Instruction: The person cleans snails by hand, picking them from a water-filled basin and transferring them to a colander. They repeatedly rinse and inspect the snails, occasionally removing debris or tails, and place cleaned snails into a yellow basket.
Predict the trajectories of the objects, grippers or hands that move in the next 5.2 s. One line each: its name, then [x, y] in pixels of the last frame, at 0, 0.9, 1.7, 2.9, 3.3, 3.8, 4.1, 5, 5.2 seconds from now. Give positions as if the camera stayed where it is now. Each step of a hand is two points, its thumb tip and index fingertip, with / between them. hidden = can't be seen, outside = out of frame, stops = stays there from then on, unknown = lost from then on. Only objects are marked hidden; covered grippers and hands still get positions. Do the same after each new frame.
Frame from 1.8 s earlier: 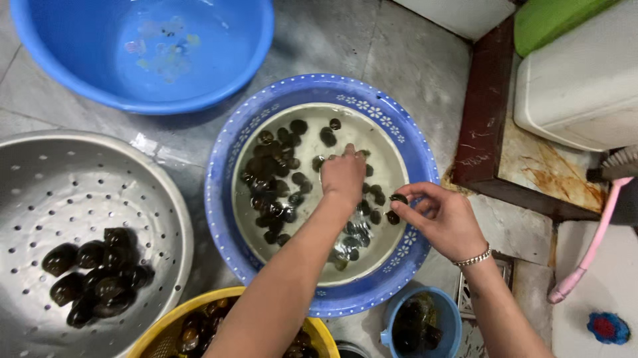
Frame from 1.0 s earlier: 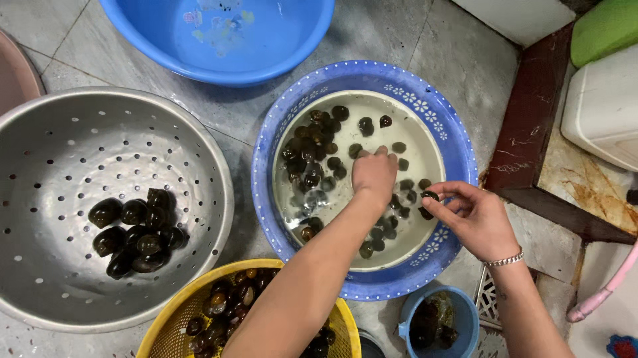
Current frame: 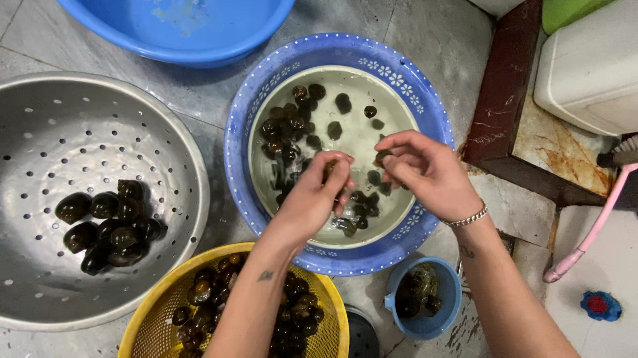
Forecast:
small brown snail: hidden hidden [279, 131] [265, 127] [313, 131] [355, 128] stops
small olive-brown snail: hidden hidden hidden hidden hidden hidden [293, 118] [316, 122] [321, 123]
left hand: [333, 158]/[352, 166] [249, 304]/[254, 278] [252, 283]/[248, 286] [257, 273]/[250, 271] [255, 273]/[248, 272] [256, 271]/[249, 269] stops
right hand: [385, 164]/[378, 147] [264, 334]/[261, 314] [298, 159]/[296, 127] [285, 139]/[284, 123] [336, 146]/[334, 126] [301, 131]/[299, 108] [294, 127]/[289, 111] [319, 132]/[317, 117] [324, 134]/[323, 118]

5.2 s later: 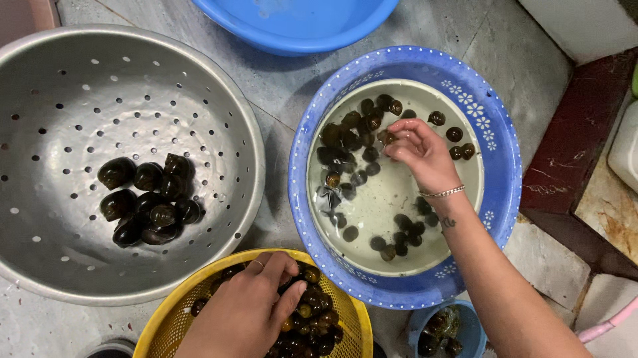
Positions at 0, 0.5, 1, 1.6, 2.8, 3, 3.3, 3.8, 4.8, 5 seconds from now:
small olive-brown snail: [387, 137] [422, 136] [409, 138] [398, 150] [388, 185] [386, 190] [384, 192] [360, 250] hidden hidden
left hand: [303, 284]/[293, 277] [306, 283]/[295, 279] [307, 283]/[295, 278] [307, 283]/[296, 278] [310, 289]/[298, 282] [310, 290]/[299, 283] [309, 290]/[297, 285] [302, 283]/[295, 279] [320, 241]/[317, 233] [373, 238]/[369, 239]
right hand: [388, 150]/[391, 133] [417, 142]/[410, 129] [400, 142]/[395, 132] [388, 158]/[402, 147] [384, 195]/[393, 177] [382, 200]/[385, 182] [379, 203]/[387, 187] [352, 256]/[357, 239] [397, 124]/[393, 113] [391, 123]/[383, 102]

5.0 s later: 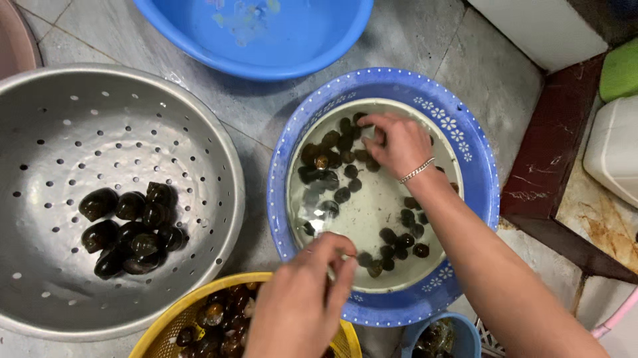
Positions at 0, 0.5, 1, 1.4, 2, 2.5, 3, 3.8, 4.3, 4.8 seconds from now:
left hand: [350, 258]/[347, 259] [399, 239]/[393, 230] [395, 235]/[389, 228] [387, 236]/[384, 230] [383, 237]/[379, 232] [381, 238]/[378, 234] [356, 185]/[349, 180] [340, 164]/[343, 154] [347, 179]/[343, 177] [371, 191]/[366, 184]
right hand: [370, 141]/[361, 121] [362, 147]/[364, 130] [364, 148]/[362, 127] [364, 151]/[366, 134] [373, 161]/[384, 146] [396, 132]/[388, 134] [372, 164]/[368, 144] [370, 164]/[367, 148] [363, 173]/[363, 152] [389, 163]/[372, 169]

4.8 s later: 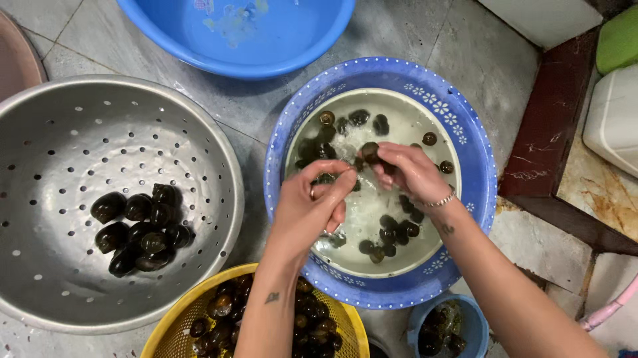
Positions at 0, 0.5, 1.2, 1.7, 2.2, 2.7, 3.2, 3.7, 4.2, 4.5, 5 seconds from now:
small dark snail: [370, 152] [333, 226] hidden hidden hidden hidden hidden hidden hidden hidden hidden
small dark brown snail: hidden hidden hidden hidden [336, 152] [329, 168] [328, 173] [331, 173] [334, 175] [334, 180] [340, 187]
left hand: [355, 178]/[352, 172] [290, 270]/[298, 279] [263, 289]/[264, 311] [277, 283]/[276, 303] [281, 274]/[281, 290] [291, 271]/[290, 279] stops
right hand: [379, 151]/[363, 158] [345, 220]/[319, 216] [328, 202]/[322, 200] [312, 157]/[327, 140] [334, 164]/[336, 147] [334, 177]/[339, 165] [334, 180]/[338, 168] [337, 180]/[337, 167] [340, 182]/[341, 168] [340, 187]/[348, 178] [344, 194]/[333, 180]

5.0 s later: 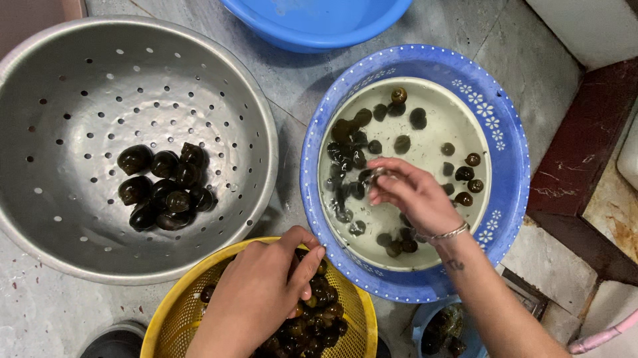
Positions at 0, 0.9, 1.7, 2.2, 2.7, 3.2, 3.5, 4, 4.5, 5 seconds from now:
small dark brown snail: hidden hidden hidden [360, 226] [385, 206] [385, 233] [383, 235] [379, 245] hidden hidden
left hand: [322, 252]/[316, 259] [321, 253]/[316, 258] [326, 253]/[321, 261] [327, 254]/[323, 261] [327, 255]/[321, 260] [320, 252]/[316, 256] [323, 255]/[316, 256] [319, 253]/[314, 254] [309, 247]/[305, 251] [317, 251]/[313, 252]
right hand: [377, 183]/[366, 169] [361, 176]/[359, 164] [369, 237]/[370, 229] [362, 241]/[354, 222] [392, 203]/[371, 206] [383, 245]/[372, 224] [383, 248]/[379, 232] [380, 260]/[366, 243] [348, 286]/[333, 269] [365, 213]/[361, 186]

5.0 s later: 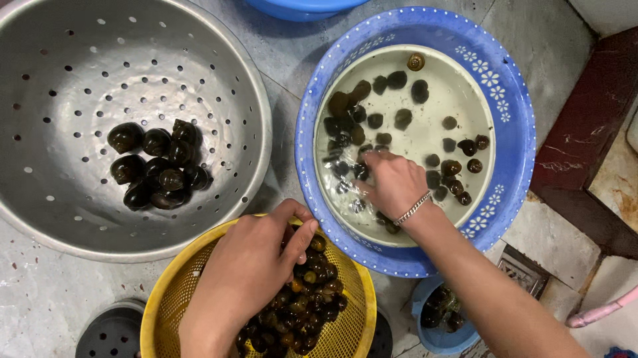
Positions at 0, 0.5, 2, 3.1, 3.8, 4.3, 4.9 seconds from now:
small olive-brown snail: hidden hidden hidden hidden hidden [365, 137] [389, 121]
left hand: [314, 226]/[310, 228] [318, 225]/[314, 231] [310, 202]/[311, 200] [314, 203]/[314, 201] stops
right hand: [365, 190]/[361, 162] [375, 189]/[375, 165] [362, 151]/[363, 138] [376, 150]/[378, 132] [342, 132]/[358, 127] [353, 137]/[357, 131] [396, 131]/[385, 119]

